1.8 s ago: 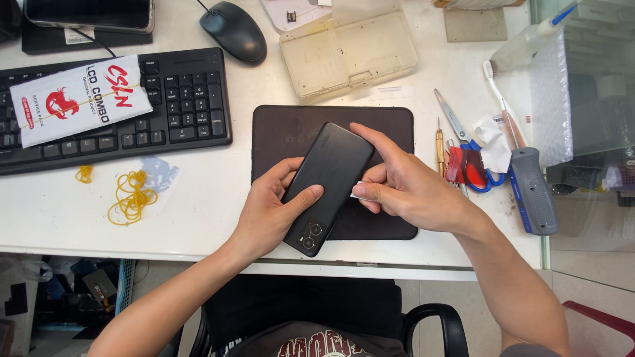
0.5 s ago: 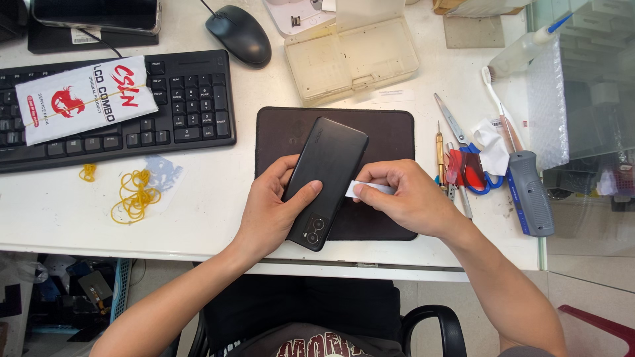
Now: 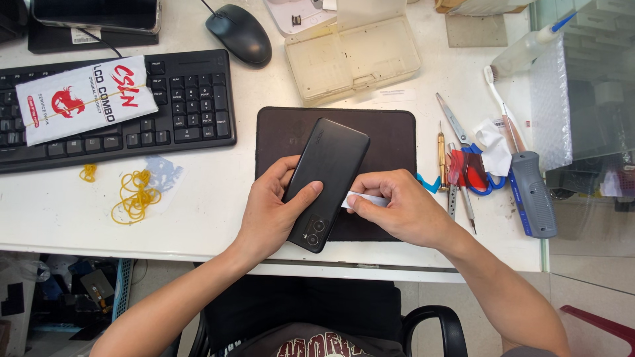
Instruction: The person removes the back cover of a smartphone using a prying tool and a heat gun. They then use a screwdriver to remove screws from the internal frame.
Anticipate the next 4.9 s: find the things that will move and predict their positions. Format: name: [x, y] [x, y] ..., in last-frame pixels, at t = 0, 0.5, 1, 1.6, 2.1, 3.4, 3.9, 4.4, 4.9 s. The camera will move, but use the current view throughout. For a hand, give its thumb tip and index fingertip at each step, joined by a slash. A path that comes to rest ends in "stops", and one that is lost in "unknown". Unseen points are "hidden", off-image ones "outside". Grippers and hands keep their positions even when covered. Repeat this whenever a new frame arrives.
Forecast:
black smartphone body: [327, 184] [315, 177] [321, 179] [319, 178] [319, 177] [315, 174] [315, 172] [325, 190] [322, 182]
black phone back cover: [327, 184] [315, 177] [321, 179] [319, 178] [319, 177] [315, 174] [315, 172] [327, 191] [322, 184]
thin white prying card: [365, 200] [350, 215] [360, 206] [359, 208] [360, 206] [355, 208] [357, 212] [388, 155] [396, 186]
left hand: [318, 184]/[318, 163] [310, 174]/[309, 157] [318, 183]/[313, 160] [326, 196]/[310, 156] [327, 196]/[309, 156] [329, 199]/[305, 152] [328, 198]/[305, 151] [325, 240]/[323, 160] [298, 208]/[317, 158]
right hand: [345, 200]/[347, 210] [337, 218]/[342, 228] [346, 208]/[350, 216] [340, 209]/[348, 220] [342, 207]/[350, 216] [338, 213]/[339, 220] [342, 215]/[348, 226] [387, 157]/[378, 163] [386, 182]/[382, 178]

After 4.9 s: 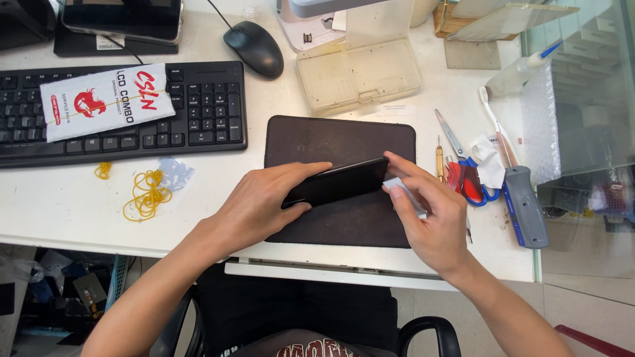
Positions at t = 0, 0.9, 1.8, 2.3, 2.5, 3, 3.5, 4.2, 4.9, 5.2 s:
black smartphone body: [332, 185] [344, 188] [342, 189] [342, 190] [342, 190] [341, 190] [334, 194] [325, 195] [334, 195] [346, 194]
black phone back cover: [332, 187] [344, 190] [342, 192] [342, 192] [342, 192] [341, 192] [334, 196] [325, 196] [334, 195] [346, 194]
thin white prying card: [402, 192] [408, 211] [392, 189] [383, 177] [383, 175] [381, 174] [335, 181] [330, 177] [325, 172] [351, 158]
left hand: [307, 210]/[329, 163] [323, 207]/[320, 170] [321, 207]/[321, 175] [321, 208]/[322, 174] [322, 208]/[323, 176] [321, 208]/[322, 175] [319, 210]/[322, 179] [321, 209]/[310, 171] [316, 188]/[312, 170] [340, 180]/[345, 151]
right hand: [392, 188]/[389, 185] [400, 211]/[396, 206] [400, 186]/[373, 164] [406, 184]/[373, 166] [397, 184]/[374, 166] [390, 176]/[394, 171] [345, 187]/[349, 182] [324, 185]/[322, 182] [333, 173]/[329, 173] [359, 162]/[354, 159]

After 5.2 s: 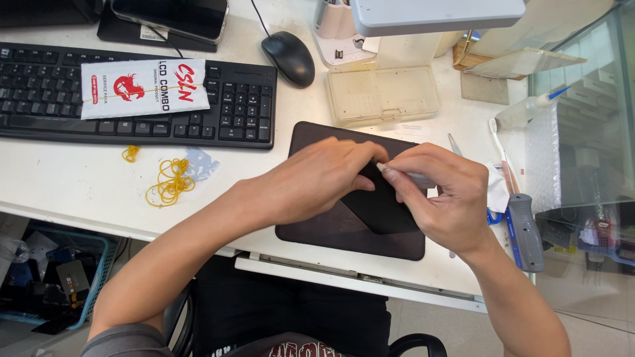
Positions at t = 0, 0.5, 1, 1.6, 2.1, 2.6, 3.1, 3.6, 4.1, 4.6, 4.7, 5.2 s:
black smartphone body: [375, 201] [383, 192] [380, 199] [369, 197] [347, 202] [323, 200] [321, 207] [323, 219] [323, 203] [323, 215] stops
black phone back cover: [375, 201] [383, 192] [380, 199] [369, 197] [347, 202] [323, 200] [321, 207] [323, 219] [323, 203] [323, 215] stops
thin white prying card: [384, 168] [420, 167] [454, 175] [439, 179] [428, 201] [396, 212] [389, 213] [399, 198] [392, 209] [391, 201] stops
left hand: [370, 187]/[379, 161] [384, 181]/[393, 151] [391, 206]/[409, 155] [367, 213]/[368, 154] [338, 230]/[358, 156] [333, 228]/[348, 169] [329, 239]/[342, 179] [336, 251]/[350, 189] [341, 232]/[344, 166] [340, 245]/[349, 185] [339, 244]/[348, 183] [340, 248]/[354, 188]
right hand: [391, 173]/[387, 169] [418, 170]/[414, 166] [430, 183]/[438, 172] [416, 183]/[426, 179] [406, 208]/[412, 186] [376, 209]/[374, 213] [369, 213]/[367, 217] [385, 194]/[383, 196] [375, 204]/[375, 206] [373, 196]/[372, 198] stops

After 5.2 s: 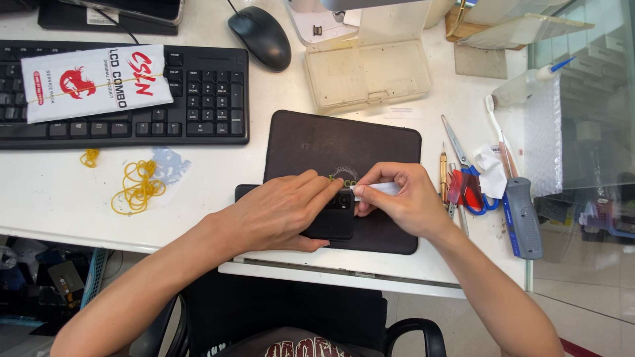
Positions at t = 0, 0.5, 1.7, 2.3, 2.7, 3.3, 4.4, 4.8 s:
thin white prying card: [378, 189] [373, 181] [364, 187] [360, 185] [356, 184] [355, 184] stops
left hand: [324, 245]/[335, 181] [319, 249]/[331, 181] [318, 261]/[312, 192] [319, 263]/[313, 193] stops
right hand: [358, 189]/[358, 193] [356, 192]/[359, 196] [347, 205]/[352, 209] [342, 202]/[347, 206] [338, 203]/[345, 205] [336, 199]/[344, 203] [338, 198]/[337, 200] [335, 197]/[334, 200]

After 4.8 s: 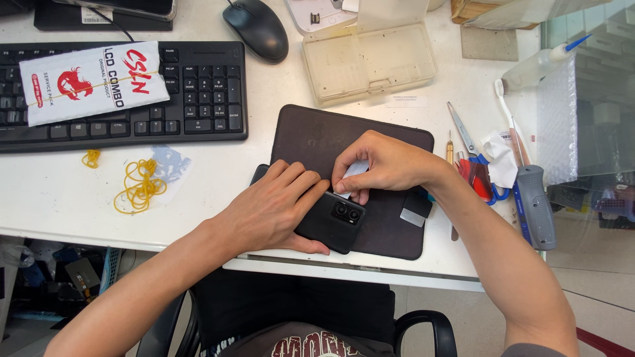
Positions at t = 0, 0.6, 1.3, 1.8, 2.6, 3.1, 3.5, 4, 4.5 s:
black smartphone body: [311, 212] [309, 210] [307, 213] [310, 214] [303, 216] [331, 211] [336, 210] [340, 204] [343, 206]
black phone back cover: [311, 212] [309, 210] [307, 212] [310, 213] [303, 214] [331, 209] [334, 208] [337, 203] [340, 205]
thin white prying card: [354, 174] [360, 172] [367, 175] [391, 168] [395, 168] [400, 158] stops
left hand: [325, 260]/[319, 186] [326, 256]/[322, 186] [323, 256]/[316, 184] [288, 217]/[305, 192] [241, 210]/[272, 183] [285, 230]/[302, 184] [294, 229]/[310, 182] [301, 229]/[320, 173] [305, 231]/[325, 167]
right hand: [338, 189]/[338, 193] [341, 189]/[340, 189] [349, 182]/[346, 180] [371, 170]/[371, 168] [378, 169]/[374, 165] [383, 159]/[384, 157] [384, 157]/[383, 156] [386, 200]/[385, 182] [387, 195]/[389, 188]

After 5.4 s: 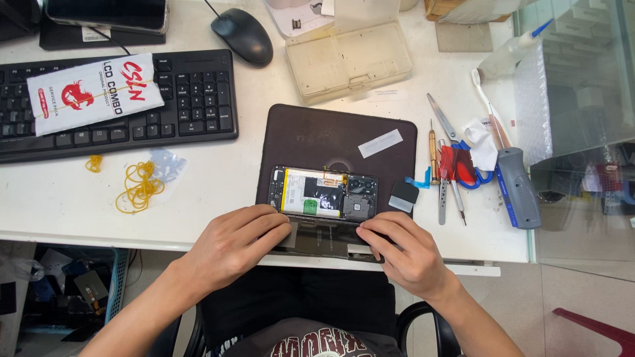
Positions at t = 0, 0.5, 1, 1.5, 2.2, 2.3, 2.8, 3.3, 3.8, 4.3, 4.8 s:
black smartphone body: [323, 193] [323, 193] [323, 193] [323, 193] [306, 185] [302, 175] [225, 104] [213, 103] [235, 99] stops
black phone back cover: [321, 238] [312, 229] [299, 214] [311, 217] [252, 245] [254, 249] [312, 213] [329, 198] [338, 188] [354, 188] [351, 179]
grey handheld electric tool: [519, 187] [519, 187] [519, 187] [519, 187] [519, 187] [519, 187] [519, 187] [519, 187] [519, 187] [522, 174] [493, 272]
small black sheet with silver strip: [403, 196] [403, 196] hidden hidden hidden hidden hidden hidden [411, 182] [423, 138] [423, 138]
left hand: [270, 245]/[283, 224] [253, 235]/[254, 216] [249, 244]/[257, 233] [254, 235]/[271, 232] [199, 266]/[208, 259] [203, 264]/[212, 257] [266, 231]/[276, 209] [301, 229]/[294, 190] [306, 224]/[301, 179] [332, 229]/[321, 178] [371, 239]/[373, 203]
right hand: [378, 242]/[363, 228] [365, 223]/[365, 212] [367, 201]/[358, 169] [375, 222]/[374, 182] [333, 214]/[326, 147] [329, 203]/[323, 142] [253, 133]/[241, 69] [237, 137]/[229, 70] [408, 202]/[419, 173] [502, 181]/[538, 165] [477, 273]/[509, 252]

